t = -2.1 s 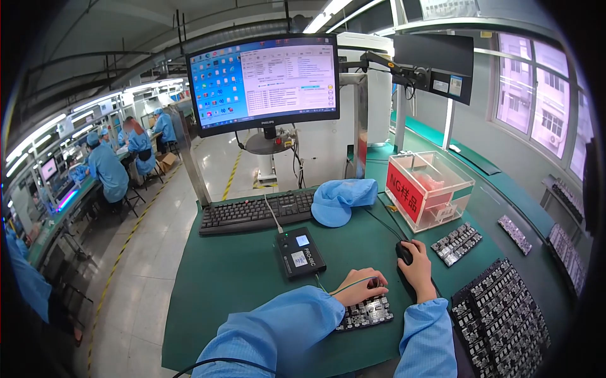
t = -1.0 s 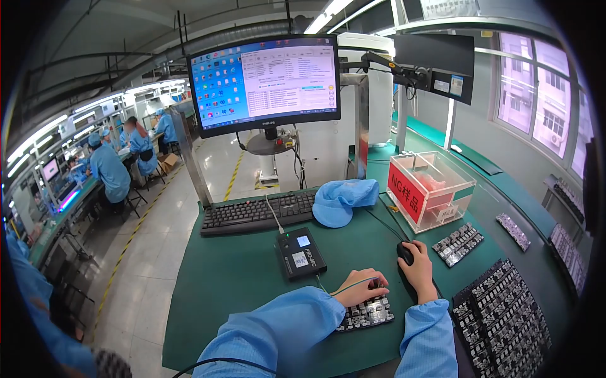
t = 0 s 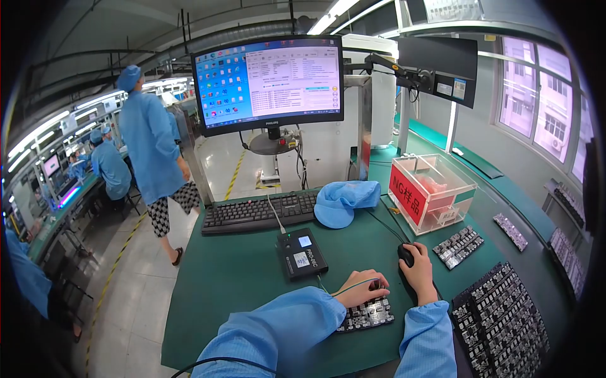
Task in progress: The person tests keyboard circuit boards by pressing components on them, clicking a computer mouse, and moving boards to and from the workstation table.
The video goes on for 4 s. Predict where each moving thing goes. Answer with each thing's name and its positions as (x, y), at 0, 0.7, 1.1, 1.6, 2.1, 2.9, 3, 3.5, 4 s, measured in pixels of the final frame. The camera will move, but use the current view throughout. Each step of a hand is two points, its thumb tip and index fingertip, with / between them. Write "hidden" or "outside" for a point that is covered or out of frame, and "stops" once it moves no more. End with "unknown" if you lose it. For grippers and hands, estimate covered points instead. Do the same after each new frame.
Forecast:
black circuit board panel: (458, 248) (458, 248) (458, 248) (458, 248) (458, 244) (470, 261) (441, 292) (351, 354) (352, 353)
wired test probe: (376, 284) (376, 284) (375, 285) (375, 285) (377, 284) (375, 284) (375, 284) (346, 272) (315, 323)
left hand: (387, 293)/(384, 285) (387, 293)/(384, 285) (388, 293)/(384, 286) (386, 293)/(384, 284) (387, 293)/(384, 285) (387, 293)/(375, 287) (387, 293)/(374, 287) (367, 281)/(356, 282) (324, 332)/(312, 327)
right hand: (402, 262)/(406, 247) (401, 262)/(406, 246) (401, 261)/(407, 243) (437, 269)/(453, 256) (440, 260)/(450, 250) (513, 212)/(517, 215) (484, 251)/(489, 251) (324, 369)/(323, 361) (298, 372)/(300, 366)

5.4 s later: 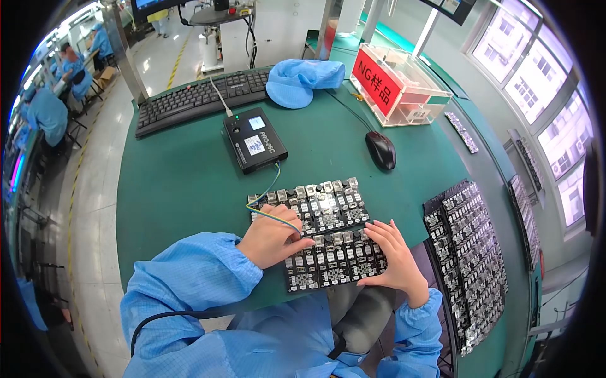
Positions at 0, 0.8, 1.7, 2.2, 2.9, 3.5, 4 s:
black circuit board panel: (311, 209) (311, 209) (311, 209) (311, 209) (327, 200) (420, 168) (517, 213)
left hand: (309, 246)/(292, 238) (308, 244)/(290, 238) (310, 252)/(294, 241) (312, 249)/(304, 237) (312, 250)/(312, 238) (311, 253)/(310, 231) (307, 251)/(309, 229)
right hand: (357, 282)/(368, 230) (358, 281)/(367, 230) (383, 179)/(388, 160) (355, 163)/(361, 139) (365, 179)/(368, 159) (461, 173)/(466, 156) (492, 201)/(484, 191)

